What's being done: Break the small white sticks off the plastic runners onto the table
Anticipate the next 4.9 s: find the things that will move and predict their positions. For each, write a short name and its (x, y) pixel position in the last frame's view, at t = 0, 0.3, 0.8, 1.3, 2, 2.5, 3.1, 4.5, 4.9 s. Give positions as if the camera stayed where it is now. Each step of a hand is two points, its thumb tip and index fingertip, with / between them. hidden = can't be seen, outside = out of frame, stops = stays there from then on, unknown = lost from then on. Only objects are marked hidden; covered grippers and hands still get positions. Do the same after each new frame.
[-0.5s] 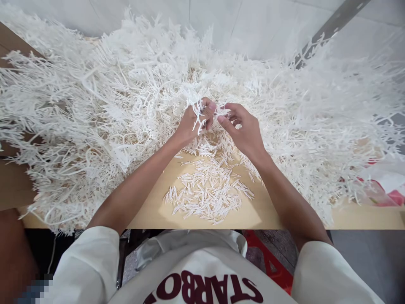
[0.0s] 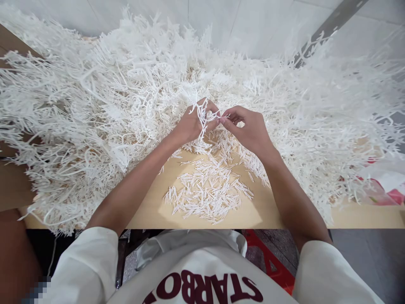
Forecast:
white branched plastic runner: (204, 118) (213, 130) (217, 136) (191, 108) (206, 123) (210, 124) (210, 122) (195, 115) (205, 123)
left hand: (223, 121)/(217, 119) (216, 127)/(217, 130) (208, 135)/(216, 137) (205, 99)/(203, 103) (225, 119)/(222, 122) (221, 120)/(217, 124) (226, 122)/(219, 127) (213, 110)/(206, 109) (229, 116)/(219, 124)
right hand: (222, 118)/(222, 120) (226, 130)/(226, 134) (229, 142)/(233, 144) (230, 131)/(226, 129) (225, 123)/(227, 128) (216, 132)/(223, 140) (223, 124)/(222, 124) (239, 116)/(231, 109) (220, 127)/(222, 129)

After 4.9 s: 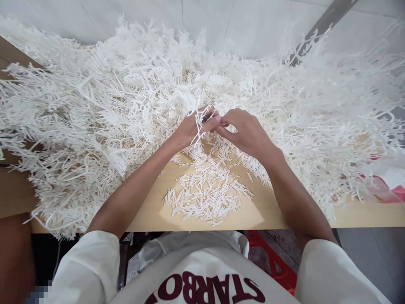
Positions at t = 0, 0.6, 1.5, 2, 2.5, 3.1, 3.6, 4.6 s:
white branched plastic runner: (201, 125) (196, 123) (191, 124) (201, 124) (205, 119) (201, 107) (214, 122) (211, 118)
left hand: (224, 118)/(215, 126) (215, 108)/(207, 122) (209, 109)/(202, 121) (204, 96)/(219, 102) (215, 101)/(212, 106) (195, 95)/(194, 77) (226, 120)/(220, 113) (223, 110)/(217, 111)
right hand: (216, 128)/(219, 130) (211, 150)/(222, 161) (197, 167)/(203, 175) (206, 131)/(208, 126) (212, 126)/(214, 124) (226, 121)/(224, 114) (226, 118)/(225, 115) (231, 112)/(228, 106)

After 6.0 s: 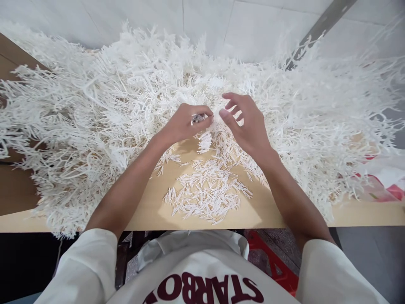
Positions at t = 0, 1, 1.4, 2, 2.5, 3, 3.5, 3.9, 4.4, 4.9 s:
white branched plastic runner: (203, 126) (209, 135) (198, 118) (208, 135) (208, 134) (203, 121) (210, 135) (212, 134) (196, 122) (207, 132)
left hand: (210, 118)/(210, 120) (216, 132)/(213, 136) (203, 108)/(200, 117) (222, 128)/(211, 134) (221, 127)/(214, 135) (212, 105)/(206, 115) (224, 125)/(213, 133) (229, 124)/(215, 134) (211, 102)/(203, 115) (226, 123)/(216, 132)
right hand: (225, 114)/(219, 106) (219, 127)/(228, 135) (225, 125)/(227, 130) (216, 130)/(223, 135) (225, 132)/(230, 144) (221, 114)/(226, 122) (225, 131)/(230, 140) (230, 133)/(233, 142) (225, 117)/(217, 113) (223, 128)/(228, 139)

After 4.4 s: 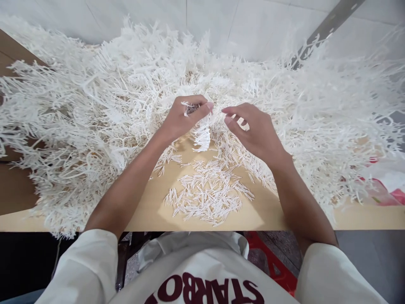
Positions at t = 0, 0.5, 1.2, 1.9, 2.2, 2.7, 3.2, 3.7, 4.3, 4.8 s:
white branched plastic runner: (200, 123) (211, 134) (209, 130) (204, 122) (207, 124) (215, 118) (215, 126) (211, 121) (216, 128) (205, 118)
left hand: (215, 104)/(207, 117) (231, 126)/(220, 134) (224, 117)/(216, 127) (212, 99)/(209, 112) (222, 112)/(216, 105) (223, 107)/(218, 114) (222, 118)/(223, 119) (221, 109)/(216, 113) (222, 126)/(221, 126) (212, 109)/(209, 116)
right hand: (230, 119)/(221, 115) (227, 130)/(231, 141) (218, 128)/(221, 136) (234, 117)/(231, 110) (217, 126)/(218, 125) (231, 119)/(227, 122) (220, 129)/(223, 120) (228, 118)/(225, 116) (228, 123)/(230, 132) (219, 138)/(220, 146)

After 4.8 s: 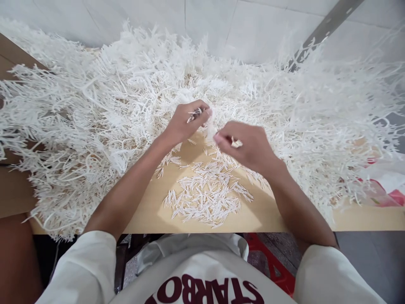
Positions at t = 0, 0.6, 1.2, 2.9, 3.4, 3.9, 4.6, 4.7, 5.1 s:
white branched plastic runner: (204, 119) (213, 132) (203, 120) (208, 132) (211, 132) (207, 121) (203, 117) stops
left hand: (211, 110)/(208, 117) (220, 132)/(217, 134) (218, 116)/(214, 121) (216, 129)/(212, 132) (215, 129)/(213, 132) (218, 119)/(215, 122) (215, 104)/(209, 112) (214, 103)/(208, 112) (218, 105)/(213, 115)
right hand: (217, 139)/(218, 148) (223, 131)/(233, 141) (224, 121)/(230, 126) (159, 281)/(133, 257) unknown

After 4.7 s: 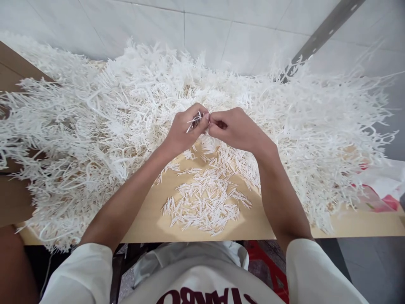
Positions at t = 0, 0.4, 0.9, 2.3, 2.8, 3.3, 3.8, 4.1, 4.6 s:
white branched plastic runner: (201, 127) (202, 128) (197, 119) (196, 122) (197, 127) (201, 133) (201, 130) (202, 116) (201, 119)
left hand: (211, 115)/(206, 122) (214, 116)/(210, 125) (197, 100)/(197, 109) (206, 106)/(201, 116) (212, 117)/(204, 125) (210, 124)/(208, 128) (212, 117)/(208, 125) (217, 117)/(213, 110) (212, 115)/(207, 118)
right hand: (212, 128)/(221, 135) (217, 134)/(230, 138) (210, 119)/(222, 132) (204, 120)/(206, 123) (213, 130)/(215, 137) (217, 137)/(225, 140) (218, 133)/(226, 137) (214, 109)/(217, 120) (212, 115)/(217, 127)

